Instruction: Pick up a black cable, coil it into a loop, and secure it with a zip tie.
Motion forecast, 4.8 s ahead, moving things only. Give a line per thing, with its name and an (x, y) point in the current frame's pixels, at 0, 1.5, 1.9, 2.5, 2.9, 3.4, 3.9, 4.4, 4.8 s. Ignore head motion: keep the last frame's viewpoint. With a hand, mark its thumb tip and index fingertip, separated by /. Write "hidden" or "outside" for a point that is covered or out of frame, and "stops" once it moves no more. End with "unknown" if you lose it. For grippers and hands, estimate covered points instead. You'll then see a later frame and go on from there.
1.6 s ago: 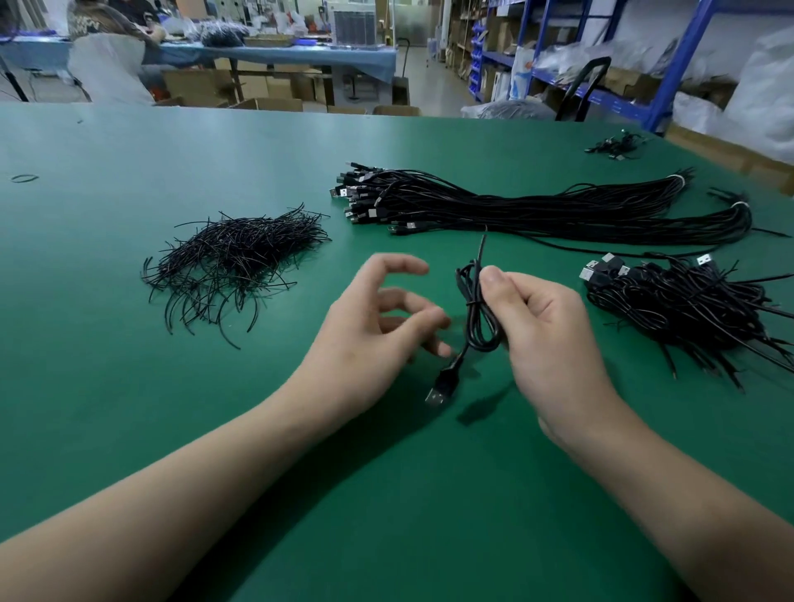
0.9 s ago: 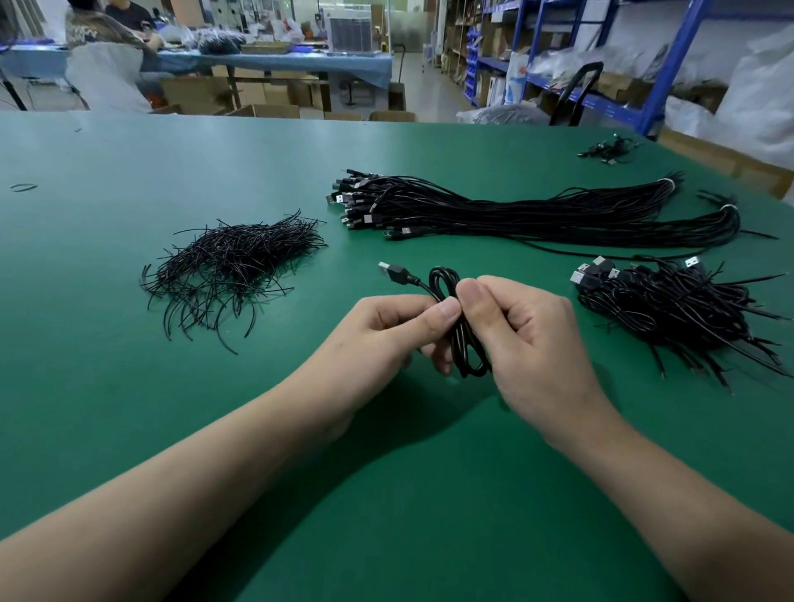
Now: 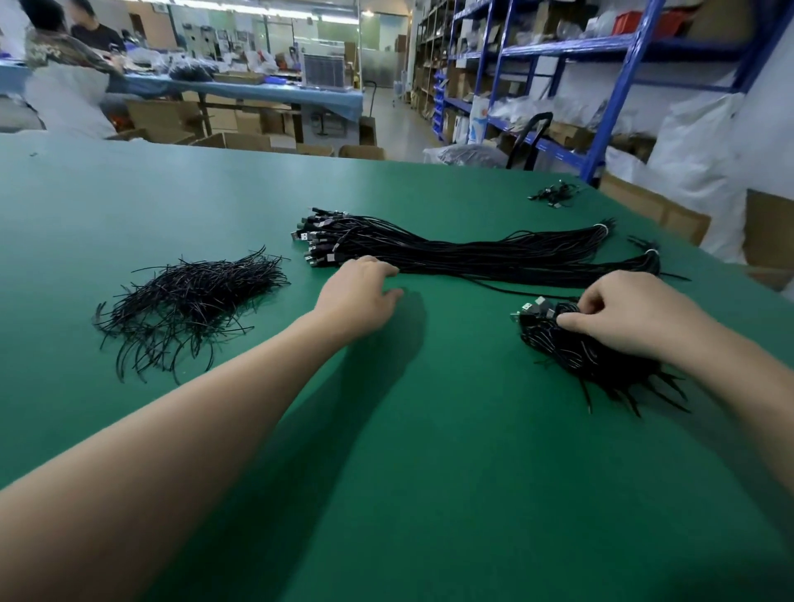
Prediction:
black USB cable: hidden (386, 223) (397, 239) (374, 267) (390, 267) (393, 215) (457, 236) (439, 232) (415, 239)
left hand: (398, 289)/(394, 269) (370, 235)/(379, 249) (403, 222)/(403, 230) (355, 201)/(369, 214) (390, 246)/(383, 265) (391, 184)/(396, 194) (429, 247)/(441, 263) (423, 254)/(418, 275) (389, 168)/(367, 213)
right hand: (554, 317)/(601, 337) (446, 285)/(461, 243) (407, 176)/(346, 226) (353, 283)/(346, 324) (382, 266)/(373, 300) (394, 214)/(424, 258) (467, 127)/(453, 136) (432, 194)/(416, 231) (402, 209)/(391, 276)

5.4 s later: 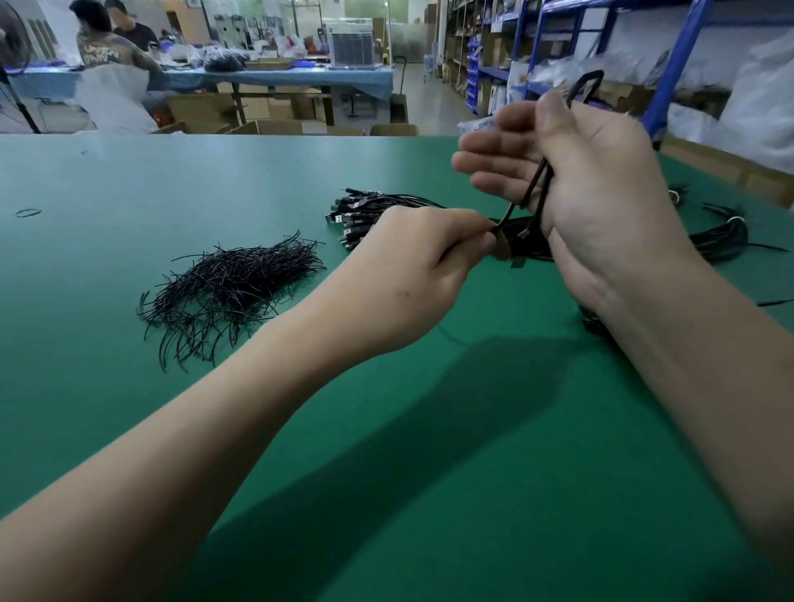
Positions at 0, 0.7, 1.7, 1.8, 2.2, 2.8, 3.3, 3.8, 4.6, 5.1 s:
black USB cable: (541, 186) (461, 215) (457, 237) (461, 243) (441, 248) (468, 284) (461, 300) (462, 296) (467, 245) (521, 212)
left hand: (481, 235)/(490, 257) (426, 124)/(413, 177) (431, 201)/(409, 222) (429, 209)/(419, 225) (430, 239)/(445, 224) (425, 261)/(424, 262) (430, 286)/(434, 300) (442, 272)/(439, 296) (459, 258)/(472, 268) (431, 217)/(440, 213)
right hand: (551, 101)/(496, 130) (438, 168)/(429, 227) (438, 194)/(444, 265) (437, 217)/(441, 269) (428, 254)/(440, 295) (424, 256)/(429, 290) (427, 272)/(441, 283) (431, 264)/(439, 246) (447, 191)/(426, 241) (503, 182)/(489, 223)

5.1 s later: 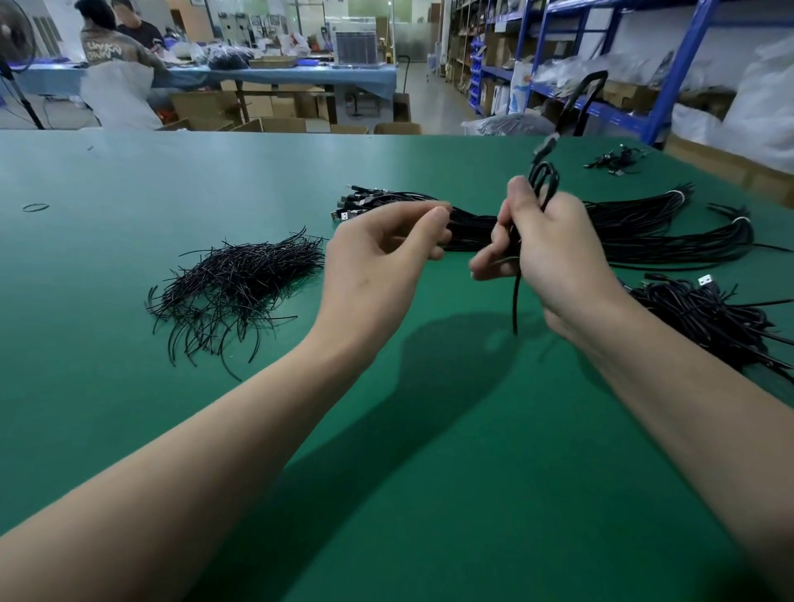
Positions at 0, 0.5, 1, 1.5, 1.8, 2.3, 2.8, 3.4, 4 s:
black USB cable: (531, 209) (455, 222) (443, 246) (442, 238) (441, 227) (430, 229) (458, 293) (472, 314) (457, 311)
black twist tie: hidden hidden hidden hidden hidden hidden hidden (306, 277) (453, 322)
left hand: (441, 213)/(450, 209) (458, 223)/(468, 206) (438, 225)/(455, 230) (431, 206)/(452, 211) (428, 203)/(467, 221) (424, 206)/(446, 224) (291, 306)/(298, 302) (313, 267)/(318, 270) (445, 319)/(451, 317)
right hand: (513, 179)/(498, 220) (449, 237)/(431, 247) (430, 258)/(435, 259) (437, 210)/(426, 258) (437, 206)/(448, 254) (427, 222)/(429, 263) (461, 300)/(467, 336) (471, 314)/(469, 351) (450, 321)/(451, 353)

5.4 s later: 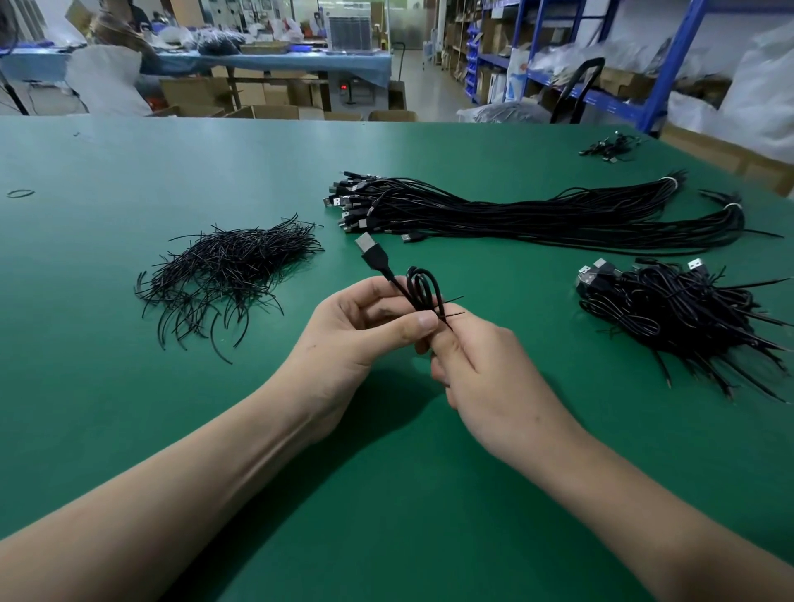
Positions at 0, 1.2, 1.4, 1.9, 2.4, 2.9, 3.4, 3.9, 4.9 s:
black USB cable: (428, 304) (415, 309) (415, 313) (426, 321) (423, 318) (426, 318) (443, 320) (447, 324) (447, 312)
left hand: (432, 321)/(428, 300) (422, 308)/(427, 284) (423, 310)/(426, 285) (433, 317)/(446, 285) (437, 317)/(446, 278) (432, 324)/(444, 291) (446, 325)/(456, 297) (439, 306)/(451, 297) (449, 306)/(448, 337)
right hand: (432, 324)/(414, 347) (429, 317)/(403, 345) (447, 304)/(442, 326) (443, 306)/(460, 330) (447, 296)/(456, 333) (440, 289)/(453, 358) (454, 286)/(454, 353) (460, 287)/(489, 342) (460, 281)/(473, 348)

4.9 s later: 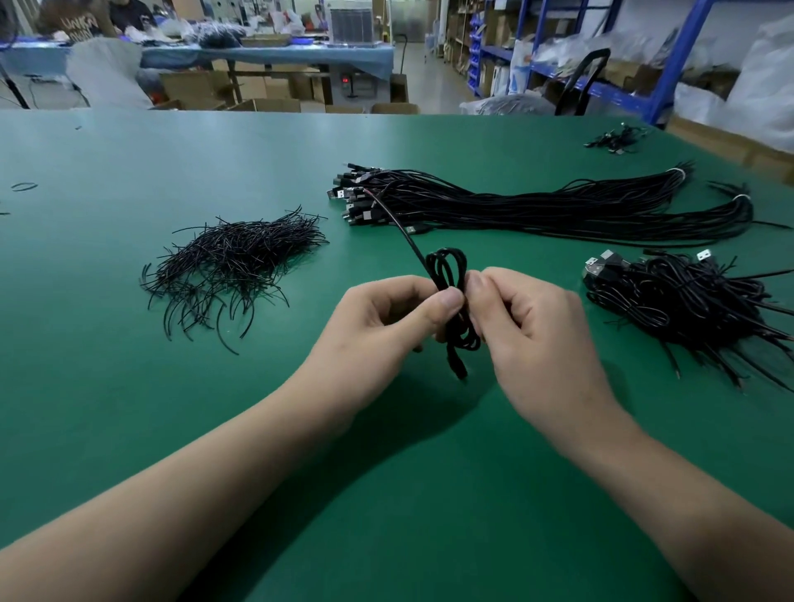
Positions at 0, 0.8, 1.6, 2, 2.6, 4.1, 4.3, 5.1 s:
black USB cable: (455, 300) (457, 324) (462, 315) (463, 320) (458, 311) (460, 322) (450, 311) (651, 271)
left hand: (457, 295)/(456, 326) (440, 326)/(452, 298) (452, 329)/(457, 290) (443, 324)/(448, 308) (458, 294)/(452, 326) (451, 306)/(448, 332) (442, 305)/(450, 319) (446, 305)/(458, 302)
right hand: (468, 270)/(483, 336) (458, 295)/(454, 336) (468, 275)/(468, 323) (463, 272)/(458, 323) (475, 273)/(482, 331) (463, 281)/(497, 336) (437, 292)/(458, 314) (641, 278)/(671, 224)

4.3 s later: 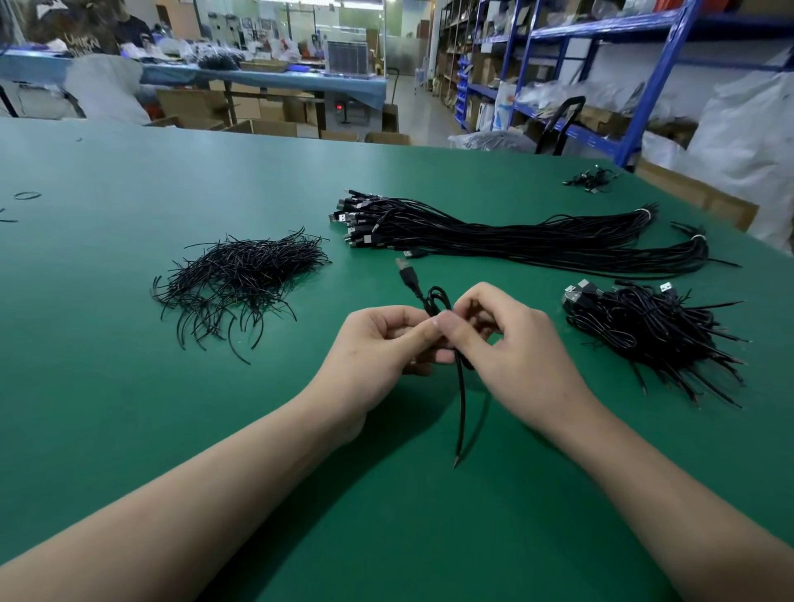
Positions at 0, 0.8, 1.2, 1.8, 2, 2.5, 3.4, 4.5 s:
black USB cable: (449, 328) (620, 299) hidden hidden hidden hidden hidden hidden
black USB cable: hidden hidden (442, 252) (453, 263) (437, 269) (389, 196) (475, 321) (428, 339)
left hand: (442, 323)/(449, 335) (444, 323)/(454, 321) (426, 266)/(426, 245) (413, 264)/(405, 275) (386, 272)/(378, 285) (374, 208)/(380, 231) (438, 339)/(463, 318) (421, 309)/(412, 322)
right hand: (439, 311)/(456, 331) (612, 305)/(636, 259) (526, 298)/(536, 263) (461, 262)/(487, 233) (462, 259)/(483, 240) (479, 220)/(486, 227) (393, 325)/(388, 383) (435, 347)/(429, 391)

